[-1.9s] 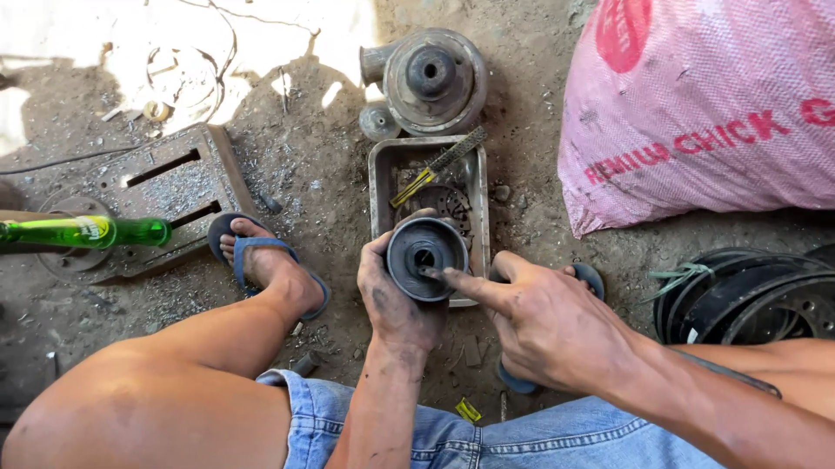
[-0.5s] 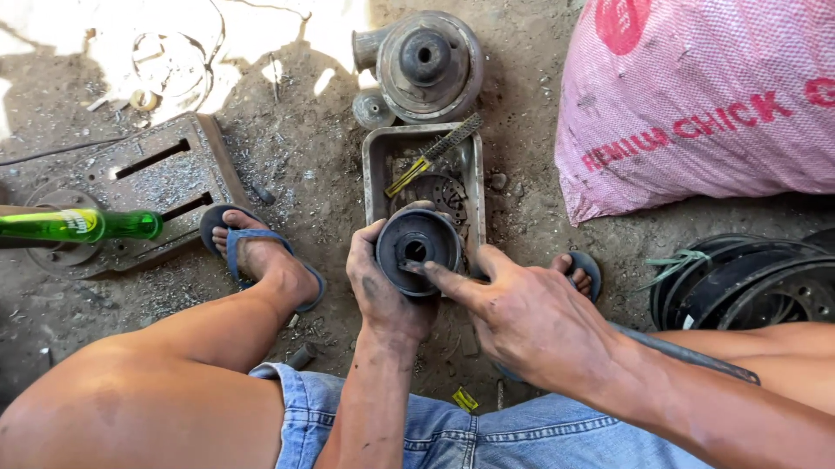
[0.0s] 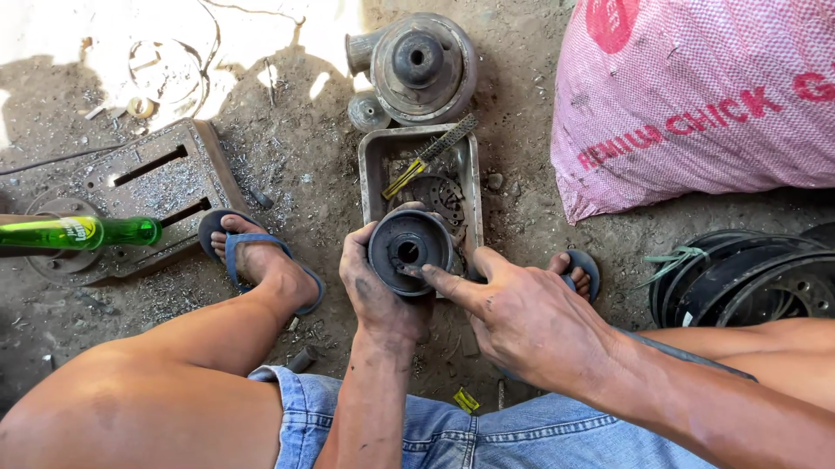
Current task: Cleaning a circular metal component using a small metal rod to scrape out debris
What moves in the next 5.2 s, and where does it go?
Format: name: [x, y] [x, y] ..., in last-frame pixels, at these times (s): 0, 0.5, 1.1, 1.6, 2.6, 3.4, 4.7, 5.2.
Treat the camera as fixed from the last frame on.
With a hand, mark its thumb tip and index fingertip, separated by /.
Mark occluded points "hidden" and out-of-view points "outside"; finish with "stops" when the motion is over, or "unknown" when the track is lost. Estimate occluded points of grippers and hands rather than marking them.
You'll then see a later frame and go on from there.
long thin metal scraping rod: [411, 271] [411, 262] [408, 265] [407, 262] [410, 259] [422, 242] [392, 259] [385, 261]
left hand: [375, 227]/[420, 207] [376, 232]/[416, 210] [377, 232]/[417, 208] [373, 233]/[410, 207] [371, 237]/[404, 208] [377, 237]/[398, 221] [372, 215]/[393, 225] [379, 223]/[394, 208]
right hand: [477, 309]/[421, 276] [464, 295]/[417, 265] [465, 296]/[420, 270] [464, 293]/[418, 265] [462, 292]/[418, 262] [460, 268]/[431, 245] [428, 280]/[404, 273] [422, 284]/[396, 276]

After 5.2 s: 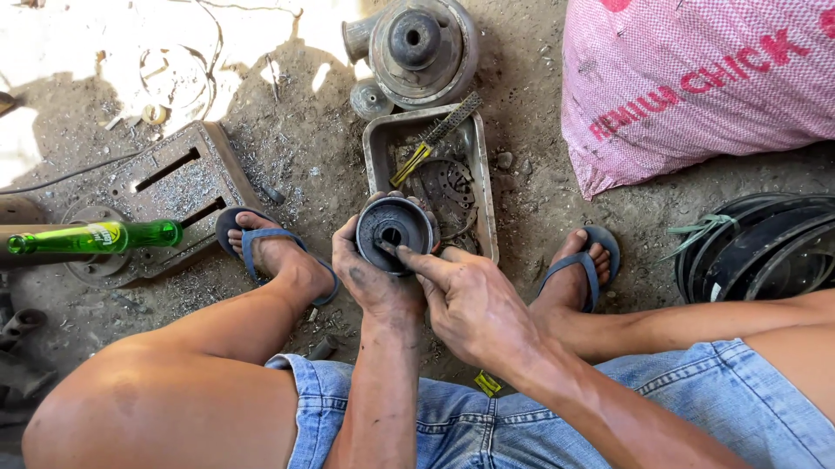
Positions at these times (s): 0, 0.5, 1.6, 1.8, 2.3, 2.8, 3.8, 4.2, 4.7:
round dark metal cup-shaped component: [394, 234] [392, 233] [406, 240] [403, 239] [410, 260] [410, 233] [403, 234] stops
long thin metal scraping rod: [388, 246] [383, 252] [400, 247] [415, 228] [483, 228] [404, 258] [397, 248] [403, 231] [402, 233]
left hand: [377, 208]/[393, 193] [382, 203]/[398, 197] [380, 203]/[404, 212] [393, 225]/[393, 221] [351, 226]/[405, 203] [370, 202]/[404, 192] [361, 221]/[383, 204] stops
right hand: [426, 268]/[401, 261] [417, 272]/[391, 263] [434, 262]/[409, 252] [448, 254]/[425, 235] [514, 260]/[480, 228] [443, 286]/[415, 255] [432, 269]/[410, 258] [434, 251]/[414, 240] [431, 250]/[411, 240]

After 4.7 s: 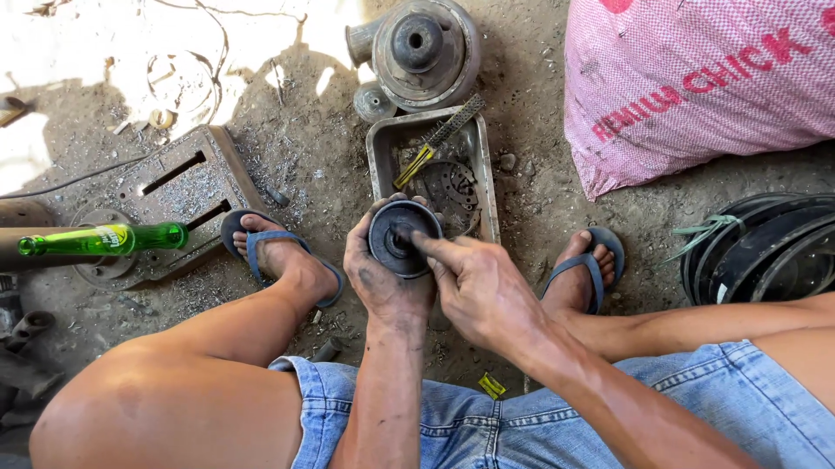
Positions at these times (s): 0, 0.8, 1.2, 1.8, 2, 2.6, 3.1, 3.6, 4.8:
long thin metal scraping rod: [404, 233] [393, 248] [415, 217] [401, 242] [399, 240] [394, 249] [395, 247] [391, 246] [388, 244]
left hand: [366, 223]/[385, 208] [368, 220]/[393, 203] [362, 208]/[385, 202] [371, 207]/[402, 197] [383, 208]/[404, 192] [365, 220]/[388, 199] [367, 226]/[389, 203] [366, 223]/[390, 202] [362, 221]/[384, 200]
right hand: [434, 250]/[414, 240] [431, 266]/[409, 257] [445, 237]/[424, 223] [438, 265]/[413, 250] [437, 261]/[408, 243] [430, 271]/[401, 260] [426, 266]/[405, 257] [425, 267]/[400, 255] [424, 270]/[394, 253]

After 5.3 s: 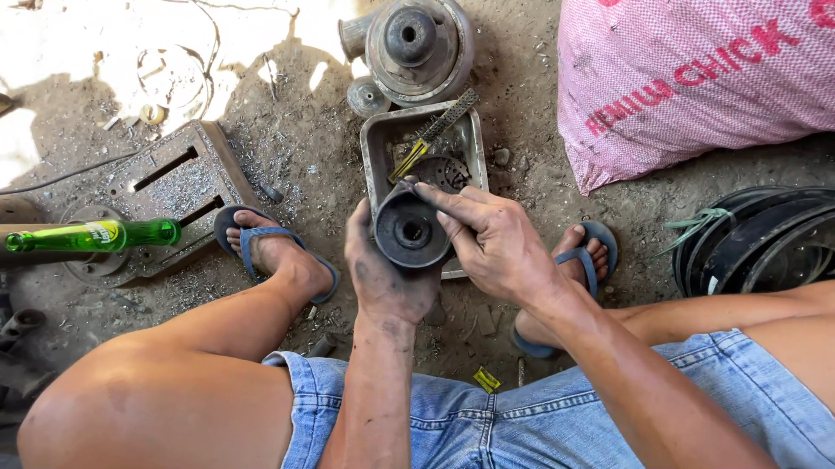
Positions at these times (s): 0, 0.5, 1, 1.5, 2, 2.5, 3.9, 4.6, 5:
round dark metal cup-shaped component: [412, 229] [399, 230] stops
long thin metal scraping rod: [408, 186] [394, 243] [392, 231] [391, 229] [390, 233] [389, 234] [388, 235] [394, 223] [394, 227]
left hand: [366, 202]/[394, 192] [367, 205]/[388, 190] [385, 224]/[388, 199] [381, 223]/[390, 197] [372, 222]/[383, 198] [372, 217]/[385, 188] [365, 222]/[382, 191] stops
right hand: [440, 207]/[414, 186] [432, 268]/[406, 249] [424, 251]/[398, 243] [425, 248]/[400, 239] [425, 251]/[402, 245] [426, 259]/[397, 243] [420, 254]/[396, 242] [429, 244]/[405, 231] [431, 248]/[405, 233]

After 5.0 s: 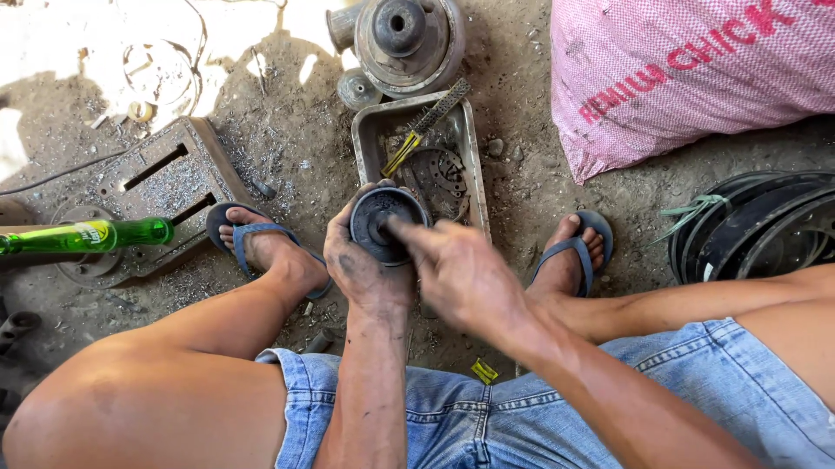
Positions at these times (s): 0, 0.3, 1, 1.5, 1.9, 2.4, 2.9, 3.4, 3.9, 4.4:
long thin metal scraping rod: [384, 221] [393, 195] [380, 232] [383, 233] [377, 228] [379, 227] [387, 214] [378, 228] [375, 230] [384, 212]
left hand: [355, 213]/[377, 189] [356, 200]/[381, 195] [356, 196]/[378, 185] [372, 188]/[386, 178] [373, 188]/[387, 179] [364, 193]/[380, 182] [358, 199]/[377, 186] [362, 197]/[379, 180] [354, 204]/[378, 185] [348, 204]/[374, 184]
right hand: [422, 242]/[395, 227] [429, 213]/[404, 196] [419, 252]/[389, 237] [424, 254]/[395, 241] [418, 251]/[385, 234] [421, 248]/[391, 235] [422, 234]/[396, 220] [415, 248]/[388, 232] [413, 252]/[387, 236] [419, 233]/[395, 220]

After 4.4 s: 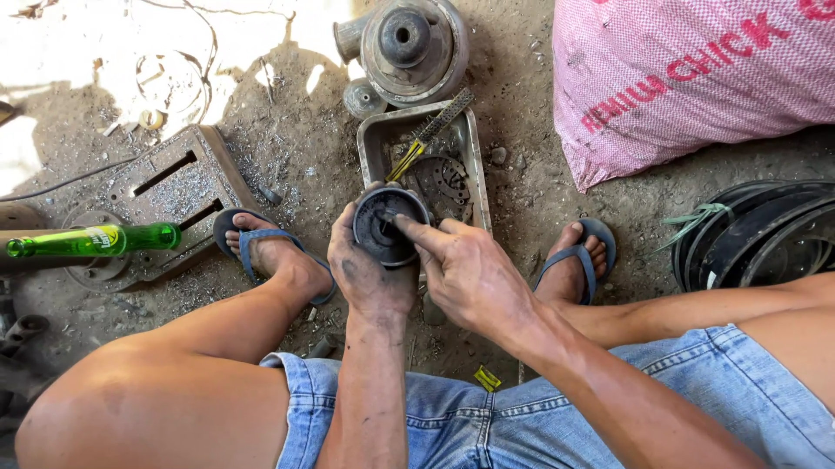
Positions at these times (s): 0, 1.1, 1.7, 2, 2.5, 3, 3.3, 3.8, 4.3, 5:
round dark metal cup-shaped component: [391, 225] [386, 229] [387, 227] [386, 224] [384, 226] [386, 227] [388, 228] [385, 219] [320, 203] [385, 233]
long thin metal scraping rod: [389, 218] [383, 245] [381, 241] [381, 230] [378, 234] [378, 231] [383, 220] [424, 200] [500, 157] [373, 240]
left hand: [353, 209]/[379, 190] [361, 190]/[388, 191] [370, 188]/[389, 183] [359, 191]/[382, 189] [362, 193]/[385, 189] [363, 198]/[378, 190] [355, 210]/[378, 190] [367, 197]/[382, 180] [274, 195]/[266, 214] [345, 213]/[372, 191]
right hand: [423, 238]/[400, 225] [423, 263]/[398, 252] [418, 266]/[391, 249] [418, 252]/[389, 238] [413, 256]/[387, 243] [411, 251]/[385, 238] [414, 245]/[388, 231] [450, 215]/[424, 190] [501, 176]/[481, 138] [420, 276]/[381, 241]

